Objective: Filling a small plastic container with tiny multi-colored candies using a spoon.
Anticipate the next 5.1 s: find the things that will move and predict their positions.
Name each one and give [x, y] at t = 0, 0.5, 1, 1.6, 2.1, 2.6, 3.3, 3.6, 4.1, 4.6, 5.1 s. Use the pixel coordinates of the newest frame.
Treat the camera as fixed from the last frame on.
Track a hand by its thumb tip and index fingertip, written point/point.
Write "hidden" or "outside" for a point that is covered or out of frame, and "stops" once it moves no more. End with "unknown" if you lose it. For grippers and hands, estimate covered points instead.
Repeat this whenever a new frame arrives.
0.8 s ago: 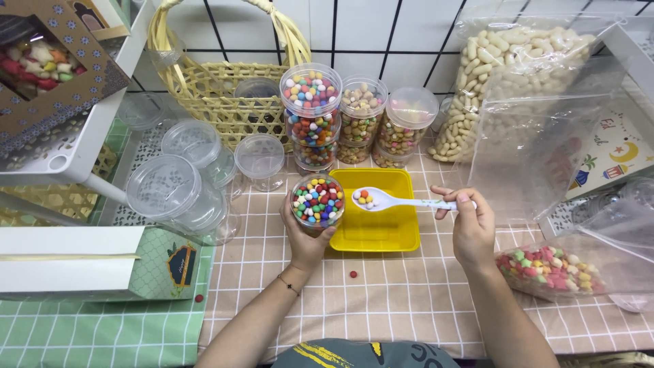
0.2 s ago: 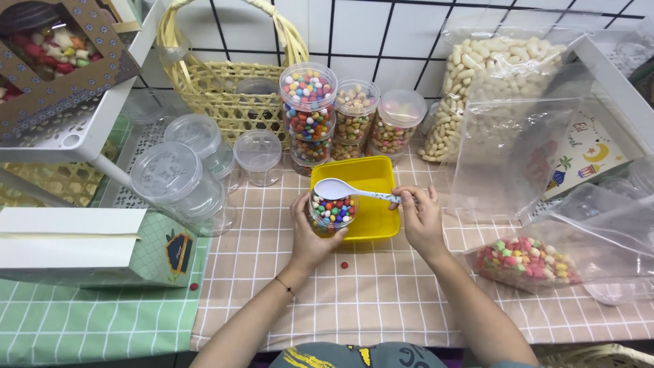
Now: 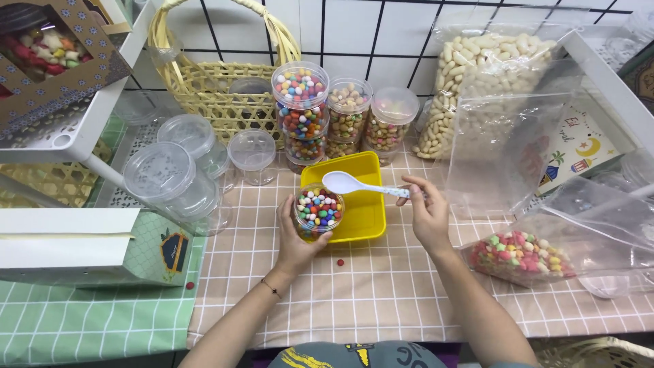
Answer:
small clear container of multicolored candies: [318, 211] [287, 193] [299, 199] [299, 199] [299, 199] [299, 199] [297, 202] [293, 203] [292, 202] [290, 209] [317, 221]
white plastic spoon: [364, 187] [376, 198] [405, 182] [371, 187] stops
yellow square plastic tub: [346, 197] [361, 206] [386, 187] stops
clear round plastic lid: [251, 148] [251, 148] [251, 148] [251, 148] [251, 148] [260, 152] [298, 197] [293, 201] [294, 197] [291, 201] [315, 214]
left hand: [332, 234]/[292, 194] [302, 215]/[267, 196] [335, 258]/[330, 236] [307, 220]/[309, 214] [273, 186]/[271, 168] [273, 176]/[272, 167] [279, 200]/[277, 199] [271, 187]/[272, 194] [288, 220]/[280, 187] [303, 235]/[283, 189] [310, 251]/[317, 186]
right hand: [414, 185]/[402, 176] [392, 203]/[393, 199] [423, 190]/[422, 181] [415, 215]/[414, 208] [347, 266]/[345, 267] [309, 214]/[306, 211] [296, 229]/[285, 187] [293, 233]/[279, 178] [294, 229]/[278, 177] [291, 239]/[269, 188] [322, 259]/[282, 212]

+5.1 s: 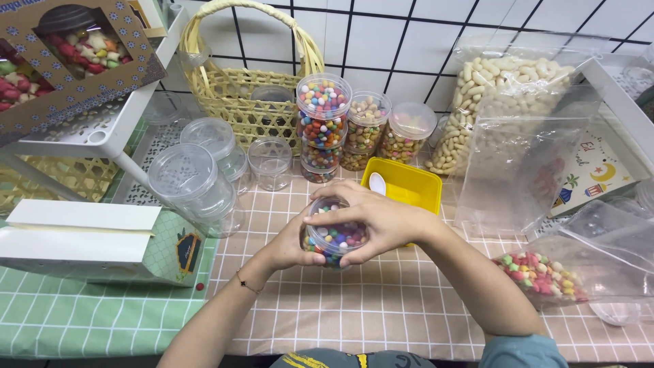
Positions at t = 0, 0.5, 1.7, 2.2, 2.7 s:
small clear container of multicolored candies: [333, 232] [337, 217] [338, 250] [355, 264] [365, 311]
clear round plastic lid: [336, 225] [343, 212] [346, 246] [362, 259] [374, 306]
left hand: [327, 262]/[335, 198] [353, 243]/[326, 191] [359, 273]/[325, 225] [364, 294]/[348, 228] [336, 317]/[377, 275]
right hand: [340, 270]/[303, 221] [325, 241]/[325, 186] [335, 264]/[336, 218] [364, 292]/[336, 245] [384, 340]/[339, 311]

